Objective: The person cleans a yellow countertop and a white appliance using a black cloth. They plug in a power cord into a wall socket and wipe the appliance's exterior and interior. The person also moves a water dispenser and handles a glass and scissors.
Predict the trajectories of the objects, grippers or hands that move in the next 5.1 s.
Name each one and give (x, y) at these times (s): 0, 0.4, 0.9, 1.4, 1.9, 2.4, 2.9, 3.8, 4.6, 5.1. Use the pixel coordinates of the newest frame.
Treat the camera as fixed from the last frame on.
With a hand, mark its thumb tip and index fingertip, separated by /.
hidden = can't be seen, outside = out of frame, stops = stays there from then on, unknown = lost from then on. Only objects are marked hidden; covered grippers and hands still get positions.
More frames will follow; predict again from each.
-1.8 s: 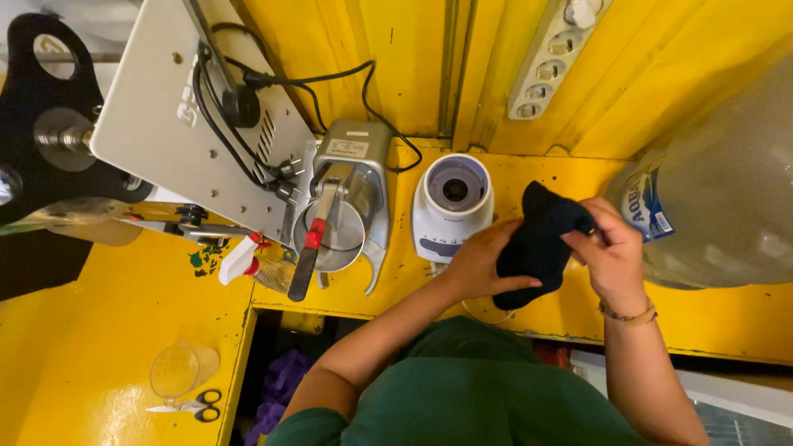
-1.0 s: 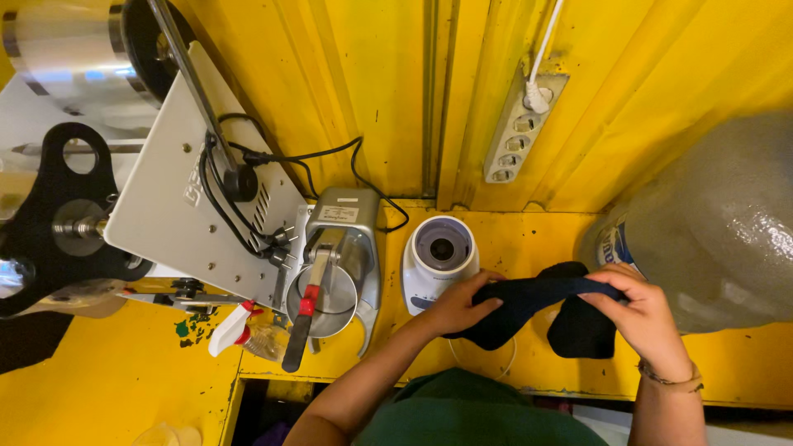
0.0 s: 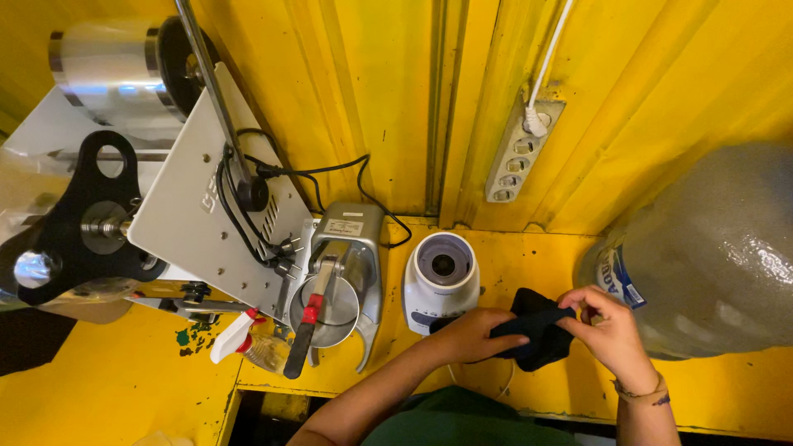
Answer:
black cloth: (535, 331) (512, 327) (500, 319) (537, 299) (555, 326) (525, 305) (506, 285) (438, 256) (459, 258) (464, 258)
white blender base: (441, 280) (441, 280) (441, 280) (441, 280) (441, 280) (441, 280) (441, 280) (431, 290) (425, 283) (421, 280)
left hand: (521, 345)/(516, 336) (509, 319)/(510, 310) (463, 275)/(481, 275) (476, 286)/(480, 284) (533, 355)/(531, 344) (541, 336)/(533, 333) (474, 310)/(466, 308) (451, 282)/(402, 242) stops
right hand: (562, 320)/(565, 306) (553, 310)/(555, 299) (598, 294)/(606, 288) (663, 299)/(678, 302) (618, 300)/(619, 300) (491, 355)/(509, 322) (531, 274)/(527, 257) (440, 272)/(433, 247) (443, 279)/(437, 278) (429, 251)/(423, 249)

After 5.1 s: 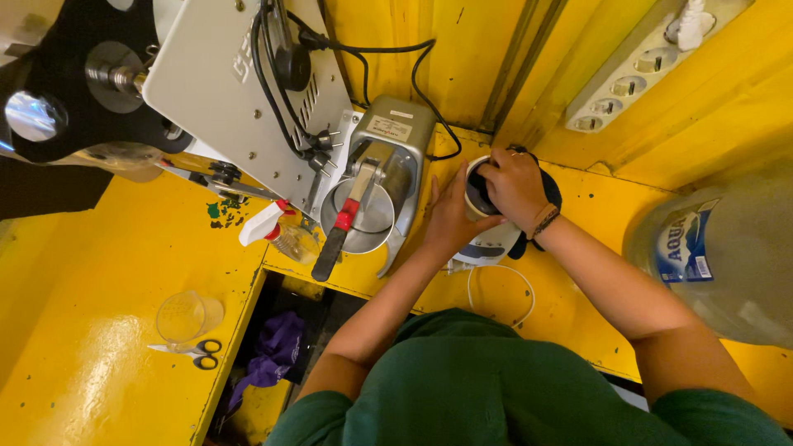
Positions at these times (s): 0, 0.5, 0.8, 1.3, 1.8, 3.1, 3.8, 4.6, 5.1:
black cloth: (527, 196) (517, 199) (521, 197) (524, 197) (528, 201) (531, 222) (530, 236) (503, 262) (530, 247)
left hand: (505, 223)/(464, 161) (505, 225)/(462, 163) (504, 224)/(465, 161) (504, 223)/(464, 160) (504, 226)/(463, 160) (508, 222)/(467, 162) (508, 221)/(470, 163) (477, 194)/(469, 164) (478, 194)/(469, 164)
right hand: (488, 179)/(482, 176) (489, 186)/(490, 179) (483, 188)/(479, 183) (487, 182)/(486, 180) (488, 209)/(490, 207) (538, 188)/(533, 175) (519, 240)/(545, 216) (450, 274)/(436, 256) (508, 279)/(500, 266)

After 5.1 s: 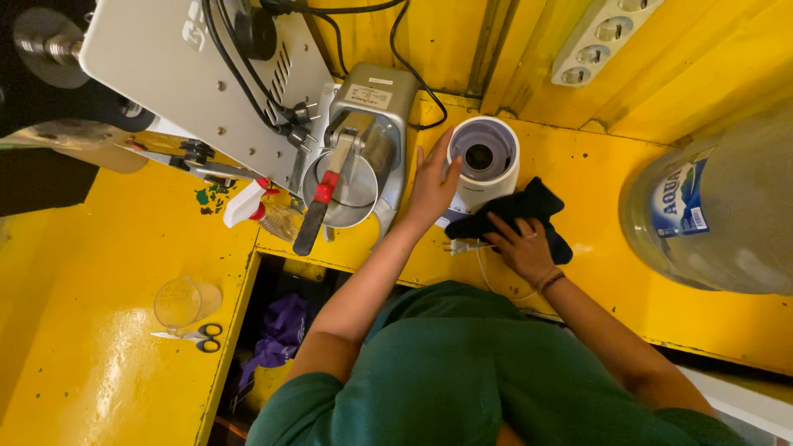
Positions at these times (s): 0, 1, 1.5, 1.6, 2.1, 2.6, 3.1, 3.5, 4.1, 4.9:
black cloth: (518, 213) (470, 103) (470, 102) (474, 103) (538, 167) (582, 213) (620, 244) (630, 250) stops
white power cord: (483, 260) (483, 260) (483, 260) (483, 260) (483, 260) (483, 260) (483, 260) (524, 231) (524, 230) (568, 198)
left hand: (460, 160)/(450, 129) (461, 161)/(447, 129) (460, 162)/(449, 128) (460, 163)/(449, 129) (462, 161)/(450, 129) (463, 159)/(451, 128) (455, 169)/(444, 147) (454, 194)/(447, 177) (493, 230)/(489, 214) (521, 206)/(519, 199)
right hand: (498, 247)/(489, 234) (481, 107)/(459, 113) (494, 113)/(474, 115) (499, 117)/(479, 115) (521, 155)/(513, 143) (547, 228)/(549, 207) (575, 257)/(581, 241) (521, 240)/(526, 224) (526, 232)/(527, 228) (567, 200)/(568, 192)

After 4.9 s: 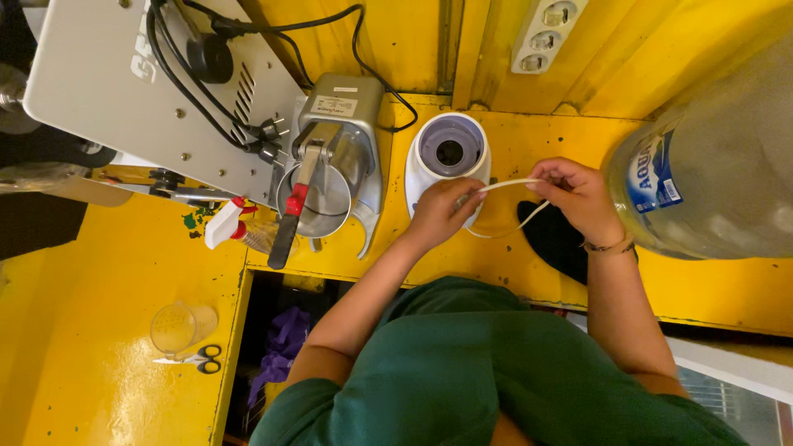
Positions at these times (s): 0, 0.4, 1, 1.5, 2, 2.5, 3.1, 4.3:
black cloth: (564, 243) (564, 243) (564, 243) (564, 243) (564, 243) (564, 243) (564, 243) (556, 141)
white power cord: (511, 183) (527, 132) (499, 160) (504, 180) (496, 191) stops
left hand: (485, 196)/(483, 189) (489, 112)/(485, 106) (416, 91)/(415, 91) (406, 135)/(409, 135) (409, 175)/(402, 167) (420, 194)/(400, 178) (419, 206)/(392, 190) (443, 229)/(405, 208)
right hand: (533, 185)/(533, 177) (524, 179)/(545, 136) (495, 217)/(506, 177) (493, 214)/(516, 178) (459, 219)/(479, 163) (455, 215)/(479, 159) (499, 218)/(525, 180) (520, 177)/(534, 148)

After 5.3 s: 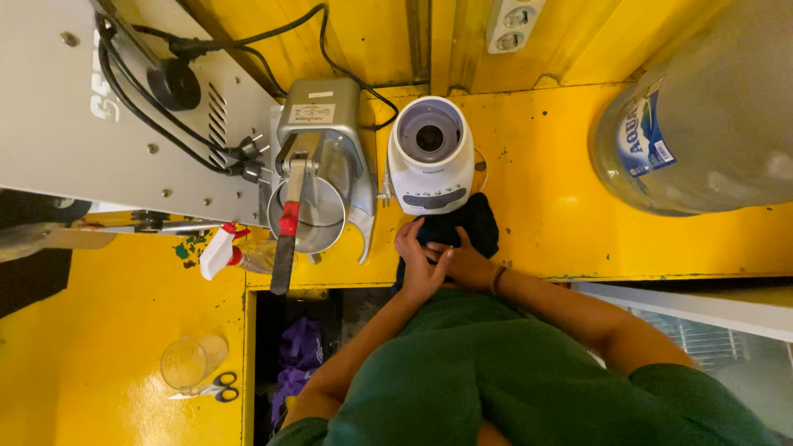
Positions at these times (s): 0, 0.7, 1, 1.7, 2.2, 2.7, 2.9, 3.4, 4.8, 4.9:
black cloth: (456, 233) (501, 251) (557, 263) (630, 266) (688, 248) outside outside (710, 226) (557, 242) (550, 242)
left hand: (448, 251)/(419, 220) (493, 294)/(494, 271) (523, 299)/(526, 278) (575, 296)/(578, 286) (576, 282)/(578, 261) (573, 277)/(577, 257) (572, 275)/(577, 257) (579, 271)/(584, 253) (539, 231)/(533, 205) (523, 233)/(511, 207)
right hand: (444, 288)/(425, 267) (471, 304)/(466, 283) (534, 301)/(535, 273) (598, 278)/(616, 269) (693, 266)/(707, 256) (775, 208)/outside (736, 206)/(775, 173) (685, 238)/(706, 207) (567, 263)/(593, 228) (550, 260)/(572, 222)

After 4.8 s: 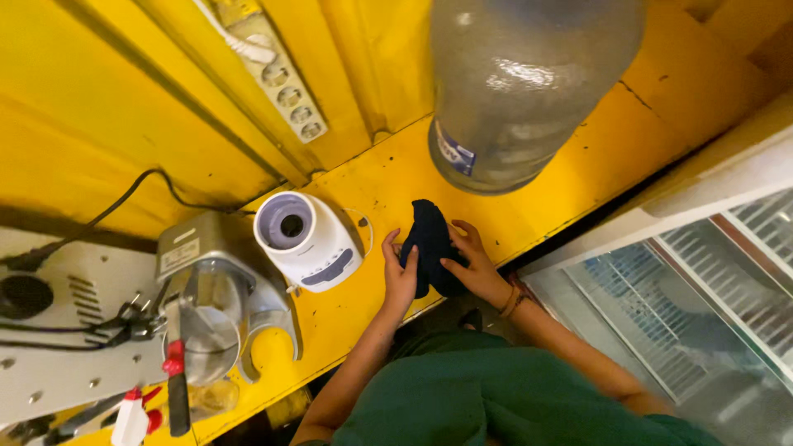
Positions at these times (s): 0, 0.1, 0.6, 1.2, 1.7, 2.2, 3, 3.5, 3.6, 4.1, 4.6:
black cloth: (431, 250) (427, 254) (423, 259) (381, 309) (381, 309) (381, 309) hidden hidden hidden hidden hidden
left hand: (415, 249)/(399, 231) (404, 257)/(385, 240) (394, 282)/(379, 265) (354, 320)/(341, 295) (302, 445)/(276, 409) (360, 437)/outside outside outside outside outside outside
right hand: (444, 265)/(446, 227) (431, 269)/(428, 231) (399, 277)/(388, 241) (329, 328)/(308, 299) (354, 394)/(324, 377) outside outside outside outside outside outside

